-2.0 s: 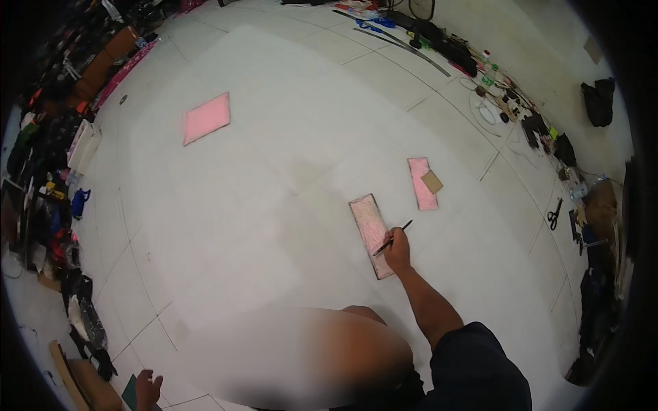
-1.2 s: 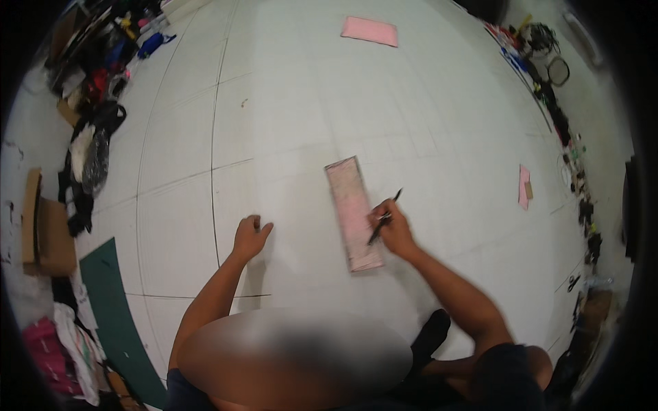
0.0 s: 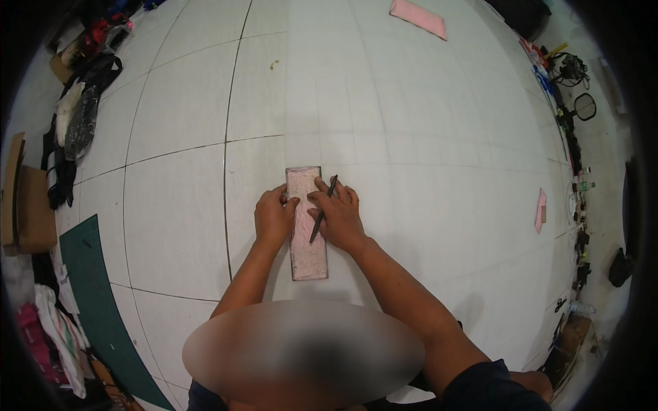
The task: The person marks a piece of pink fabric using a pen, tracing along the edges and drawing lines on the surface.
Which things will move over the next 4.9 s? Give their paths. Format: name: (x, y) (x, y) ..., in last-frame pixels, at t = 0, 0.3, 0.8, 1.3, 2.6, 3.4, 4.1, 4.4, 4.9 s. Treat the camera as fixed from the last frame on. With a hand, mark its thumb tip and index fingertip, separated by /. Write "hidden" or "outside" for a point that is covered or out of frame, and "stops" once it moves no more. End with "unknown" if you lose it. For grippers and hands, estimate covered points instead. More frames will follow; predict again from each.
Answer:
black pen: (324, 210) (324, 209) (324, 206) (323, 209) (327, 279) (350, 273) (340, 171) (328, 187) (343, 284)
left hand: (296, 200)/(284, 187) (294, 202)/(282, 184) (292, 264)/(293, 201) (288, 261)/(292, 200) (290, 258)/(303, 194) stops
right hand: (312, 211)/(312, 197) (312, 211)/(313, 198) (311, 210)/(314, 198) (309, 212)/(312, 198) (310, 282)/(305, 275) (338, 278)/(336, 271) (328, 173)/(328, 165) (327, 190)/(322, 177) (338, 284)/(333, 273)

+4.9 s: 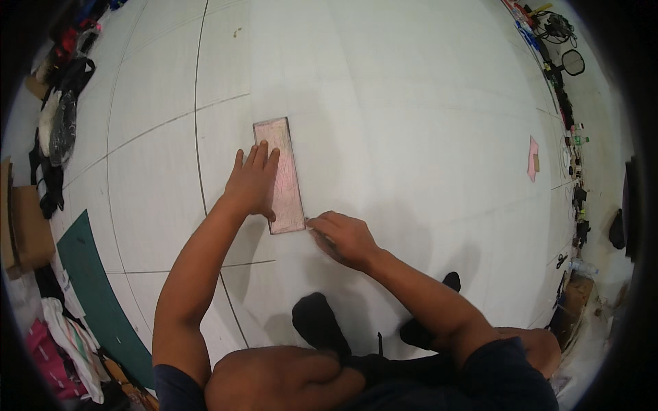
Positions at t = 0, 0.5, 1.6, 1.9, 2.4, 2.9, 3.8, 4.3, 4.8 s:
long pink rectangular template with dark edges: (280, 176) (309, 175) (314, 168) stops
black pen: (323, 236) (332, 219) (338, 215) (338, 216) (336, 216) (355, 120) (350, 218) (348, 229) (357, 224)
left hand: (270, 220)/(274, 150) (292, 202)/(297, 141) (299, 185)/(298, 132) (298, 195)/(296, 133) (306, 197)/(300, 133) unknown
right hand: (318, 236)/(312, 225) (323, 219)/(321, 202) (325, 216)/(329, 195) (322, 219)/(328, 196) (321, 221)/(327, 197) (339, 120)/(340, 112) (349, 218)/(344, 206) (330, 233)/(329, 224) (341, 227)/(341, 223)

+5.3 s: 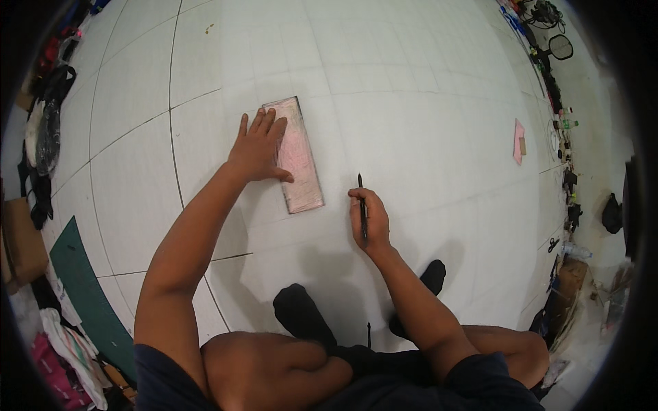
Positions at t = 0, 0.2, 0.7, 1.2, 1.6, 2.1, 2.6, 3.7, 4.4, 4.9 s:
long pink rectangular template with dark edges: (294, 154) (318, 154) (324, 153) stops
black pen: (363, 207) (349, 199) (346, 201) (345, 201) (346, 200) (344, 200) (343, 201) (341, 118) (378, 206) (349, 213)
left hand: (288, 181)/(281, 118) (314, 182)/(303, 123) (313, 172)/(304, 121) (310, 171)/(299, 118) (313, 172)/(300, 116) (310, 180)/(311, 117) (318, 185)/(315, 117) (317, 184)/(320, 117) stops
right hand: (353, 202)/(354, 191) (339, 200)/(341, 184) (335, 201)/(338, 182) (334, 201)/(336, 182) (334, 200)/(337, 179) (330, 200)/(335, 180) (331, 202)/(334, 182) (338, 118)/(334, 108) (356, 207)/(356, 198) (329, 215)/(329, 208)

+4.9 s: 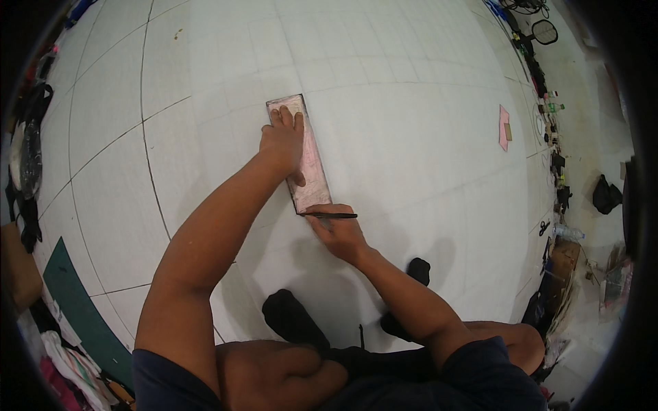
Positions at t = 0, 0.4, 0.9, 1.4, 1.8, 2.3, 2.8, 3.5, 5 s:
long pink rectangular template with dark edges: (301, 154) (302, 155) (322, 134) (352, 134) (345, 129) (332, 145) stops
black pen: (330, 215) (368, 201) (347, 171) (420, 184) (375, 159) (348, 168) (354, 173) (361, 176) (362, 201)
left hand: (297, 184)/(294, 113) (298, 186)/(295, 113) (264, 159)/(260, 131) (252, 159)/(249, 132) (219, 172)/(212, 136) (318, 163)/(311, 117) (319, 164)/(309, 116) (320, 167)/(307, 111) (318, 181)/(315, 114)
right hand: (310, 218)/(310, 212) (346, 194)/(346, 185) (334, 169)/(337, 154) (405, 185)/(411, 178) (363, 159)/(364, 145) (334, 175)/(333, 152) (337, 181)/(336, 155) (343, 188)/(342, 159) (347, 210)/(341, 204)

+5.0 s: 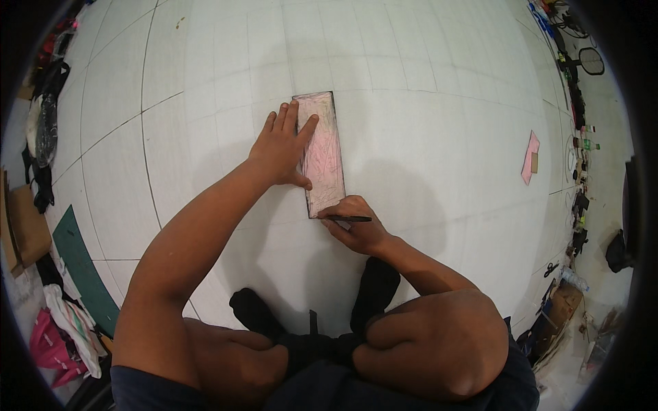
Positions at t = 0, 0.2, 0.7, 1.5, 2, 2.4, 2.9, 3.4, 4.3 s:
long pink rectangular template with dark edges: (321, 154) (321, 154) (322, 155) (320, 155) (318, 155) (316, 154) (350, 160) (358, 149) (358, 149)
black pen: (344, 218) (341, 224) (377, 218) (354, 104) (349, 209) (406, 189) (366, 215) (371, 198) (374, 197)
right hand: (327, 225)/(321, 218) (325, 228)/(320, 222) (358, 221)/(356, 213) (341, 104)/(340, 93) (350, 195)/(343, 184) (382, 187)/(382, 178) (354, 211)/(356, 195) (355, 199)/(360, 179) (354, 199)/(359, 178)

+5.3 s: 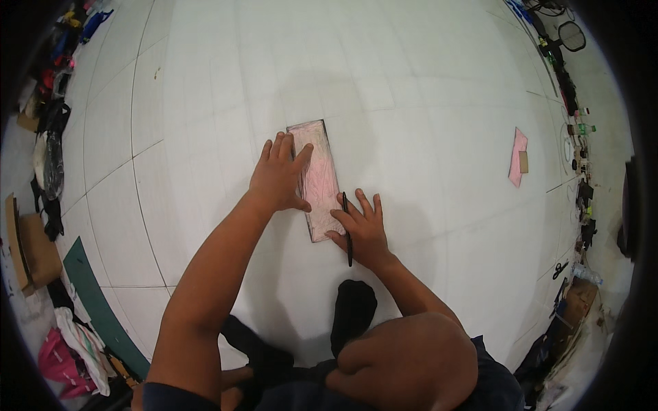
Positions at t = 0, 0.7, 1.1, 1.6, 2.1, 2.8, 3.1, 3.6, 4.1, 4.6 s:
long pink rectangular template with dark edges: (318, 180) (322, 180) (320, 180) (323, 180) (321, 180) (315, 180) (315, 180) (312, 179) (349, 174) (348, 171)
black pen: (347, 229) (358, 247) (343, 247) (376, 240) (362, 148) (329, 173) (345, 260) (373, 242) (373, 230) (373, 225)
left hand: (302, 210)/(306, 144) (312, 210)/(309, 143) (312, 210)/(309, 143) (313, 210)/(309, 143) (311, 212)/(313, 140) (302, 210)/(310, 137) (300, 210)/(309, 136) (298, 213)/(298, 152) (339, 203)/(338, 148) (328, 182)/(325, 132)
right hand: (330, 234)/(334, 213) (338, 241)/(339, 223) (325, 250)/(322, 242) (356, 241)/(355, 235) (345, 149)/(344, 139) (332, 169)/(328, 158) (348, 246)/(344, 237) (360, 232)/(361, 220) (357, 229)/(360, 210) (364, 221)/(361, 204)

